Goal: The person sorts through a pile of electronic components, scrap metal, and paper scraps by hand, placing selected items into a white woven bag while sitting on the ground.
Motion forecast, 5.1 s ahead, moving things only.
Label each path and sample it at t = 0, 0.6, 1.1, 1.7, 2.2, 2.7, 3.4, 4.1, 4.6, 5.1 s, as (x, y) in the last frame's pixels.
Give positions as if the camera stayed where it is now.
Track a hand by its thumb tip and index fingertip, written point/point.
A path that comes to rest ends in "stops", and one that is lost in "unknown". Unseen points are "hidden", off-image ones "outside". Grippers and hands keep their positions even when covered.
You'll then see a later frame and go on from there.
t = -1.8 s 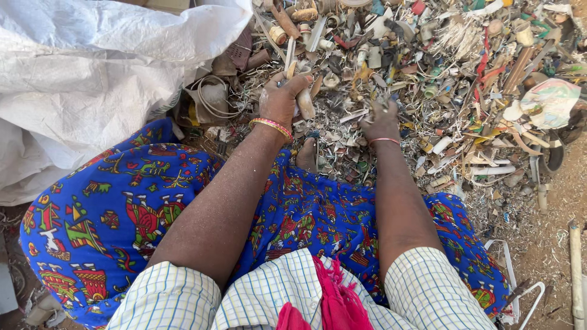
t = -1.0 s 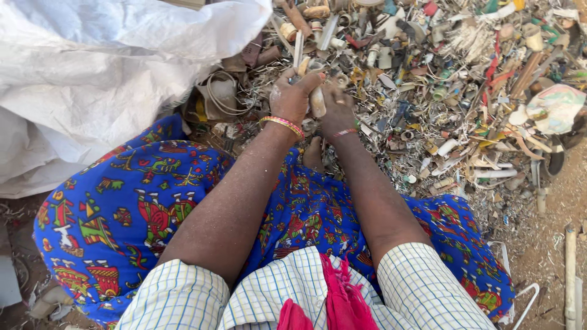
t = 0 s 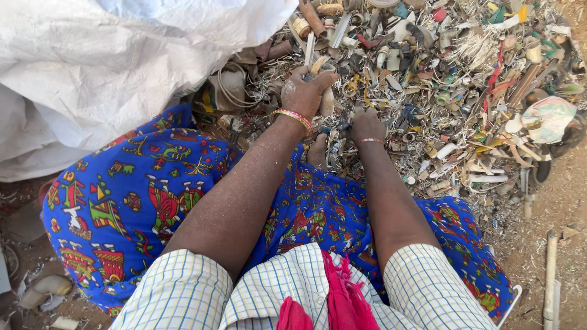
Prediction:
bunch of pale plastic strips and pipe scraps: (316, 67) (324, 77) (324, 78) (319, 76) (313, 71) (322, 75) (345, 81) (328, 82) (333, 77) (327, 77)
flat beige plastic shard: hidden hidden hidden (342, 75) (359, 83) (376, 91) (355, 100) (344, 98) (344, 109) (354, 96)
left hand: (333, 76)/(328, 75) (338, 87)/(333, 83) (336, 88)/(332, 84) (331, 86)/(322, 80) (330, 82)/(321, 78) (339, 89)/(333, 84) (351, 101)/(343, 92) (339, 101)/(323, 91) (342, 94)/(336, 90) (345, 95)/(332, 94)
right hand: (355, 122)/(359, 113) (414, 114)/(411, 112) (365, 91)/(384, 74) (340, 131)/(332, 120) (323, 108)/(330, 98) (385, 99)/(387, 85) (371, 102)/(370, 99) (365, 115)/(372, 120) (356, 104)/(356, 100) (357, 102)/(356, 82)

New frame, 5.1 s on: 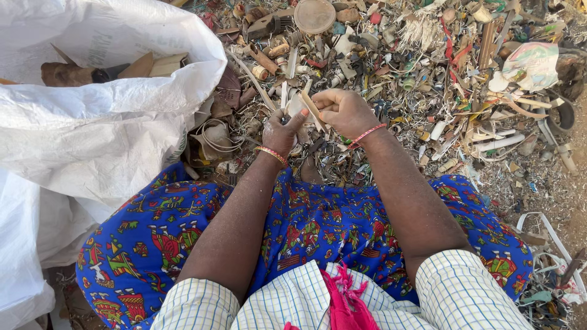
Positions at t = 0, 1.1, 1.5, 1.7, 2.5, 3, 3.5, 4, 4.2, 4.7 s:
flat beige plastic shard: (312, 110) (299, 111) (299, 115) (304, 117) (305, 118) stops
small green plastic cap: (346, 137) (346, 137) (346, 137) (346, 137) (364, 123) hidden hidden hidden hidden hidden
right hand: (319, 113)/(313, 97) (350, 89)/(334, 77) (368, 112)/(373, 94) (355, 138)/(355, 129) (366, 119)/(362, 115) (343, 128)/(354, 132) (347, 131)/(347, 129) (325, 149)/(335, 148) (348, 126)/(353, 126) (332, 146)/(334, 140)

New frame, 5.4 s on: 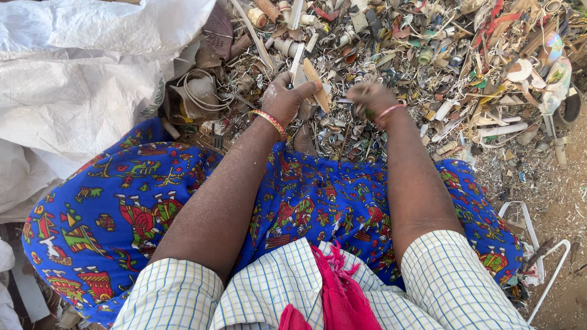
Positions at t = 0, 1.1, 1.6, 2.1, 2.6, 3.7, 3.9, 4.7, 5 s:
bunch of pale plastic strips and pipe scraps: (299, 72) (302, 73) (301, 74) (300, 76) (298, 71) (320, 47) (317, 8) hidden hidden
flat beige plastic shard: (316, 84) (317, 87) (318, 88) (317, 91) (315, 87) (336, 49) (340, 5) hidden hidden
small green plastic cap: hidden hidden hidden hidden (367, 94) (342, 94) hidden hidden hidden
left hand: (317, 84)/(310, 82) (319, 87)/(310, 85) (319, 90)/(310, 88) (319, 91)/(309, 89) (316, 88)/(306, 86) (332, 66)/(314, 54) (333, 37)/(314, 18) outside (318, 122)/(313, 87)
right hand: (351, 100)/(350, 95) (324, 123)/(335, 120) (338, 118)/(335, 116) (322, 125)/(331, 120) (354, 81)/(353, 77) (346, 48)/(336, 59) (357, 12)/(345, 15) (271, 45)/(270, 26) (365, 87)/(364, 76)

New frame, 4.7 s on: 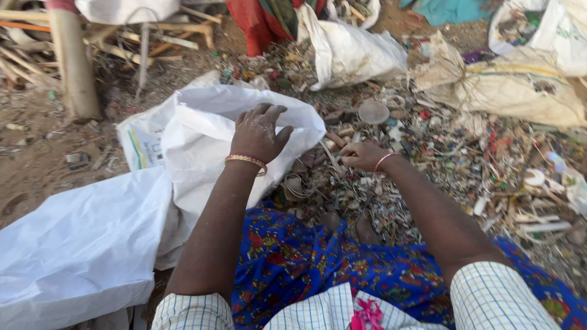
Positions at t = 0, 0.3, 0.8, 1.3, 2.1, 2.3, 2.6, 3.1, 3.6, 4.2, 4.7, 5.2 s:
broken grey plastic shell: (293, 188) (293, 188) (293, 188) (302, 196) (406, 170) (412, 191) (417, 190) stops
coil of white wire: (301, 194) (301, 194) (301, 194) (350, 182) (432, 161) (440, 170) (452, 184) stops
maroon plastic piece: hidden hidden hidden hidden hidden hidden hidden hidden (371, 189) (418, 161) (381, 191) (362, 190)
flat brown plastic piece: hidden hidden hidden hidden hidden hidden hidden hidden (371, 163) (438, 156) (401, 181) (386, 188)
short reddish-brown pipe: (326, 166) (326, 166) (326, 166) (326, 166) hidden hidden hidden hidden hidden (451, 174) (409, 204) (398, 212)
left hand: (291, 132)/(284, 113) (378, 199)/(373, 180) (381, 220)/(381, 210) (372, 196)/(370, 187) (376, 214)/(376, 208) (364, 221)/(363, 215) (351, 207)/(343, 198) (340, 199)/(333, 195) (346, 207)/(342, 205) (363, 211)/(359, 202) (365, 200)/(365, 205) (369, 191)/(368, 189)
right hand: (345, 162)/(343, 154) (408, 189)/(406, 183) (360, 233)/(352, 219) (305, 211)/(302, 198) (441, 176)/(444, 166) (416, 172)/(421, 153) (336, 185)/(333, 176) (312, 186)/(314, 180) (374, 173)/(375, 167) (447, 166)/(437, 165) (404, 193)/(398, 194) (393, 197)/(383, 201)

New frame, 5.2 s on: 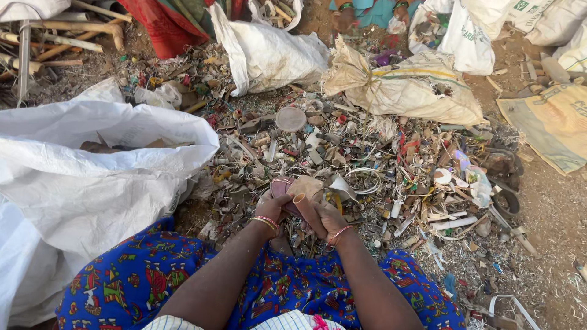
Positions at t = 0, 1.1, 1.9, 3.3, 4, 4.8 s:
maroon plastic piece: (283, 193) (259, 185) (269, 180) (298, 195) (295, 199) (310, 189)
flat brown plastic piece: (305, 189) (279, 183) (291, 176) (335, 176) (308, 182) (306, 197)
short reddish-brown pipe: (311, 216) (309, 188) (321, 188) (351, 189) hidden hidden
left hand: (289, 194)/(289, 191) (271, 189)/(266, 186) (280, 186)/(276, 178) (293, 191)/(296, 190) (287, 188)/(294, 186) (309, 204)/(308, 198)
right hand: (312, 198)/(303, 203) (310, 195)/(314, 182) (330, 185)/(336, 175) (337, 183)/(344, 183) (320, 192)/(321, 190) (314, 198)/(313, 205)

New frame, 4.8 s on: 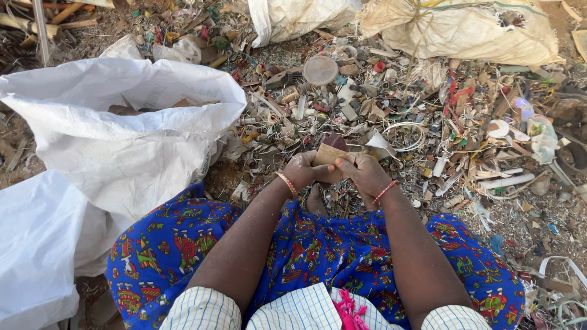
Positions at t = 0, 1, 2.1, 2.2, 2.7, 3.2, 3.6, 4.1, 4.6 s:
open white woven bag: (128, 128) (128, 128) (128, 128) (128, 128) (148, 124) (142, 139) (154, 150) stops
broken grey plastic shell: (376, 146) (376, 146) (376, 146) (376, 146) (376, 146) (376, 146) (376, 146) (373, 140) (371, 100)
maroon plastic piece: (334, 150) (321, 187) hidden hidden hidden hidden hidden hidden hidden
flat brown plastic piece: (330, 159) (318, 164) hidden hidden hidden (153, 148) stops
short reddish-brown pipe: hidden (354, 169) (253, 87) (195, 72) hidden hidden hidden hidden hidden
left hand: (333, 167)/(333, 160) (320, 162)/(322, 162) (248, 97)/(233, 71) (193, 75)/(179, 62) (211, 146)/(211, 145) (183, 187)/(183, 184) (286, 154)/(254, 137) (339, 196)/(325, 183) (330, 144)/(306, 142)
right hand: (339, 161)/(338, 167) (364, 162)/(359, 132) (324, 156)/(331, 139) (325, 154)/(331, 136) (321, 156)/(322, 140) (339, 154)/(339, 141) (390, 146)/(388, 137) (365, 170)/(369, 166) (359, 149)/(360, 142)

